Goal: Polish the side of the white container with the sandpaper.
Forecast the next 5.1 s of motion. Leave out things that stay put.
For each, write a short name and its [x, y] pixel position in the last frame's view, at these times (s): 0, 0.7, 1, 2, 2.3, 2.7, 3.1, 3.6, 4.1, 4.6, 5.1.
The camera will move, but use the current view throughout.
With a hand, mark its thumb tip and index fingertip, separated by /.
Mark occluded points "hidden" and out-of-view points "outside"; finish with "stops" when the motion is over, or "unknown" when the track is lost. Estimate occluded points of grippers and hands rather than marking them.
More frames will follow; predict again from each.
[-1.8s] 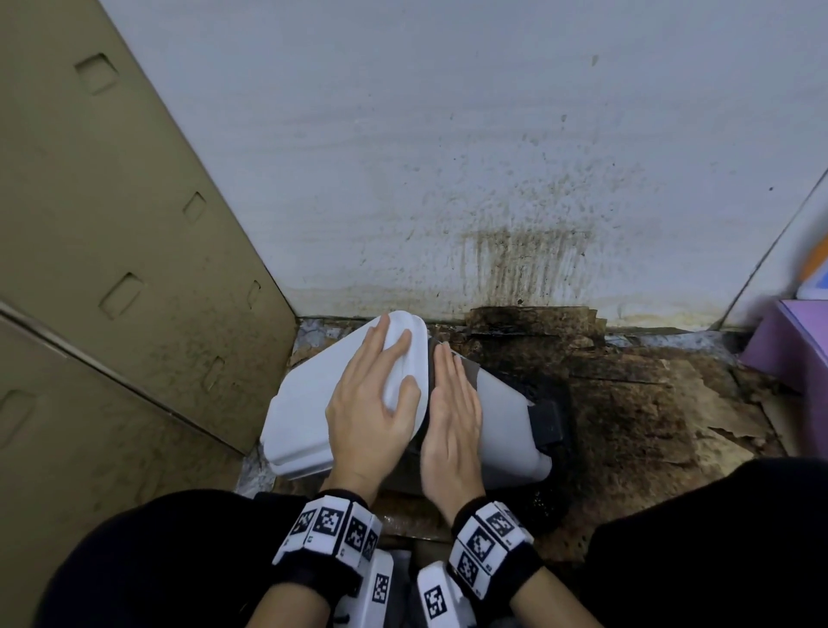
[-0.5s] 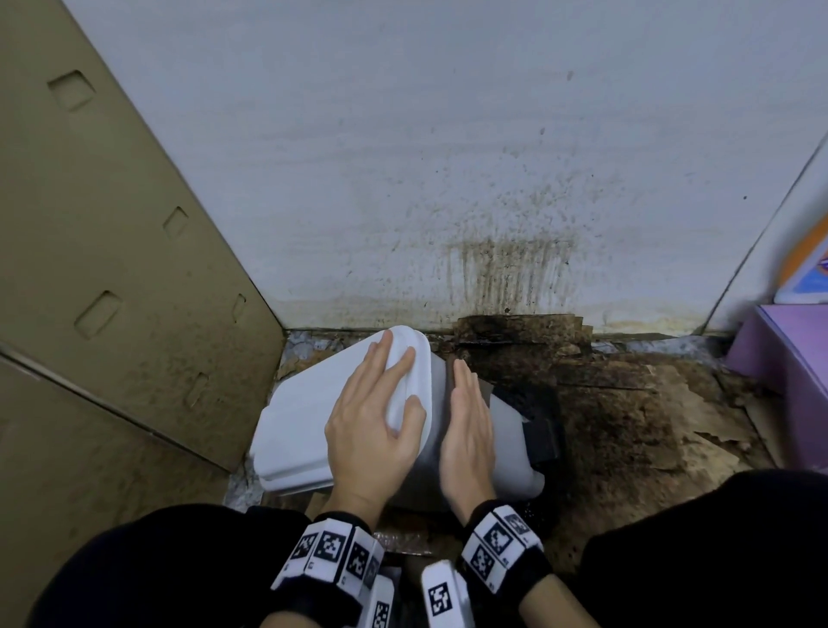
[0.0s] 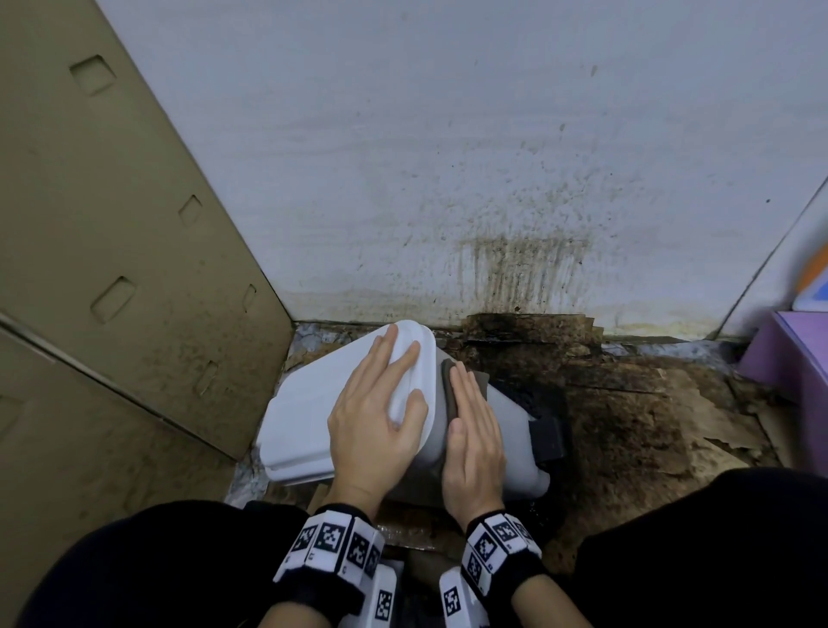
white lidded container: [392, 417] [407, 412] [408, 411] [399, 414] [398, 415] [412, 418] [445, 417] [490, 431] [500, 428] [484, 424] [487, 424]
dark gray sandpaper sheet: [458, 395] [517, 433] [519, 433] [467, 385] [480, 391] [499, 379] [536, 376] [615, 402] [633, 413] [605, 424] [612, 401]
left hand: [413, 391]/[417, 345] [442, 388]/[444, 344] [441, 385]/[445, 341] [435, 383]/[438, 339] [435, 385]/[439, 339] [444, 346]/[449, 322] [410, 356]/[423, 334] [424, 397]/[363, 404] [426, 388]/[391, 399] [410, 372]/[364, 384] [473, 417]/[439, 405]
right hand: [463, 417]/[458, 373] [525, 439]/[522, 408] [525, 437]/[522, 408] [461, 391]/[466, 354] [488, 388]/[486, 358] [512, 350]/[503, 320] [529, 368]/[535, 332] [579, 391]/[618, 353] [589, 409]/[642, 378] [568, 409]/[625, 387] [566, 389]/[591, 349]

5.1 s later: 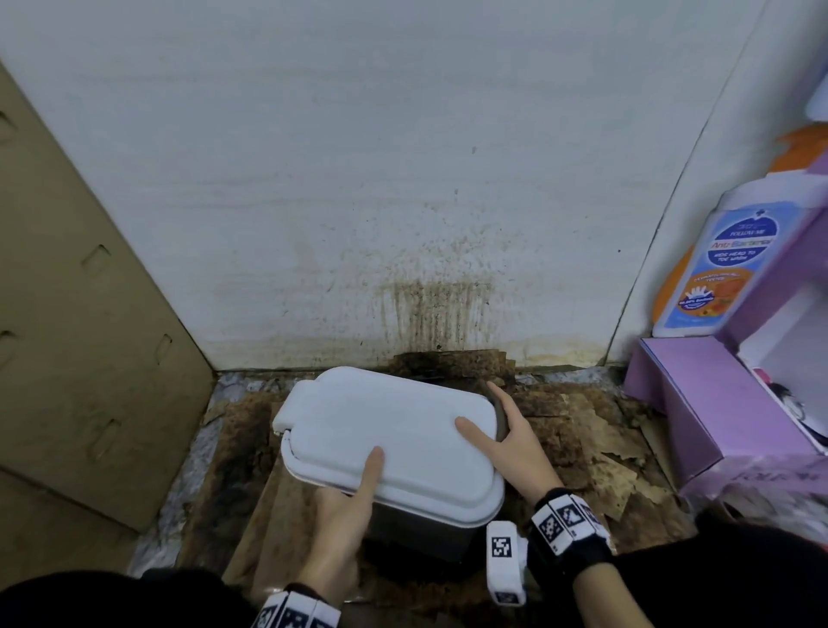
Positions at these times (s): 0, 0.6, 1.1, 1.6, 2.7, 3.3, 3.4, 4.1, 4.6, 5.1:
white lidded container: [395, 453] [395, 447] [400, 448] [403, 447] [409, 447] [413, 432] [414, 432] [416, 449] [414, 444] [413, 442]
dark gray sandpaper sheet: [499, 421] [488, 470] [489, 446] [485, 430] [414, 357] [418, 463] [418, 477] [408, 408] [419, 366] [415, 466]
left hand: [380, 448]/[352, 441] [359, 427]/[344, 443] [361, 436]/[362, 466] [387, 450]/[372, 483] [364, 443]/[352, 424] [336, 432]/[366, 423] [332, 429]/[366, 425] [346, 450]/[351, 436] [355, 456]/[350, 431] [339, 448]/[362, 440]
right hand: [459, 414]/[484, 377] [438, 456]/[504, 429] [459, 432]/[482, 411] [454, 423]/[470, 401] [414, 366]/[410, 342] [366, 511]/[362, 448] [365, 529]/[356, 468] [396, 432]/[373, 401] [400, 390]/[381, 363] [388, 493]/[362, 455]

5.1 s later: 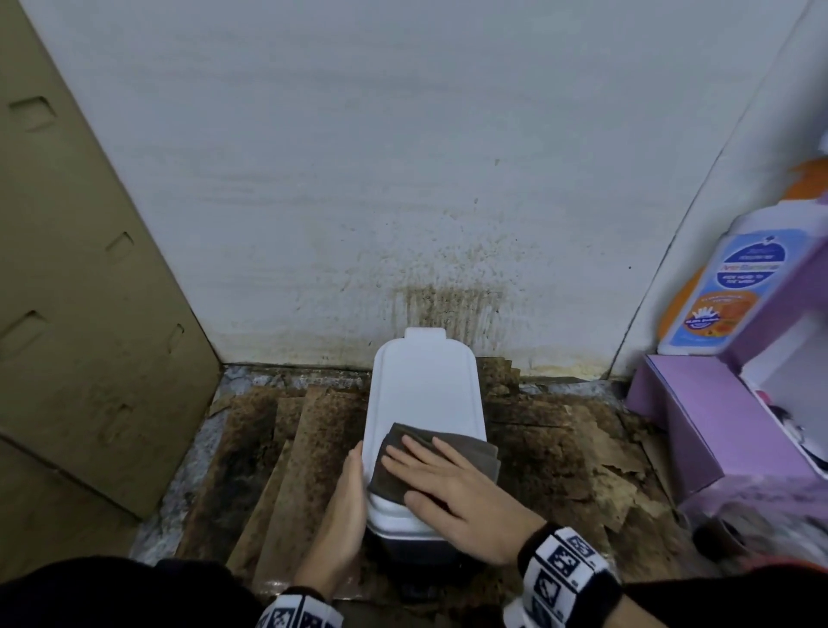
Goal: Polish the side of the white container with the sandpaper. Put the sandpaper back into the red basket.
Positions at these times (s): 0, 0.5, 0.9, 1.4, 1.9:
dark gray sandpaper sheet: [433, 465] [436, 473] [446, 475] [573, 430] outside
left hand: [356, 444]/[376, 437] [402, 462]/[384, 440] [400, 458]/[394, 453] [516, 388]/[513, 388] outside
right hand: [407, 489]/[382, 451] [477, 475]/[489, 460] [477, 471]/[483, 471] [636, 420]/[620, 438] outside

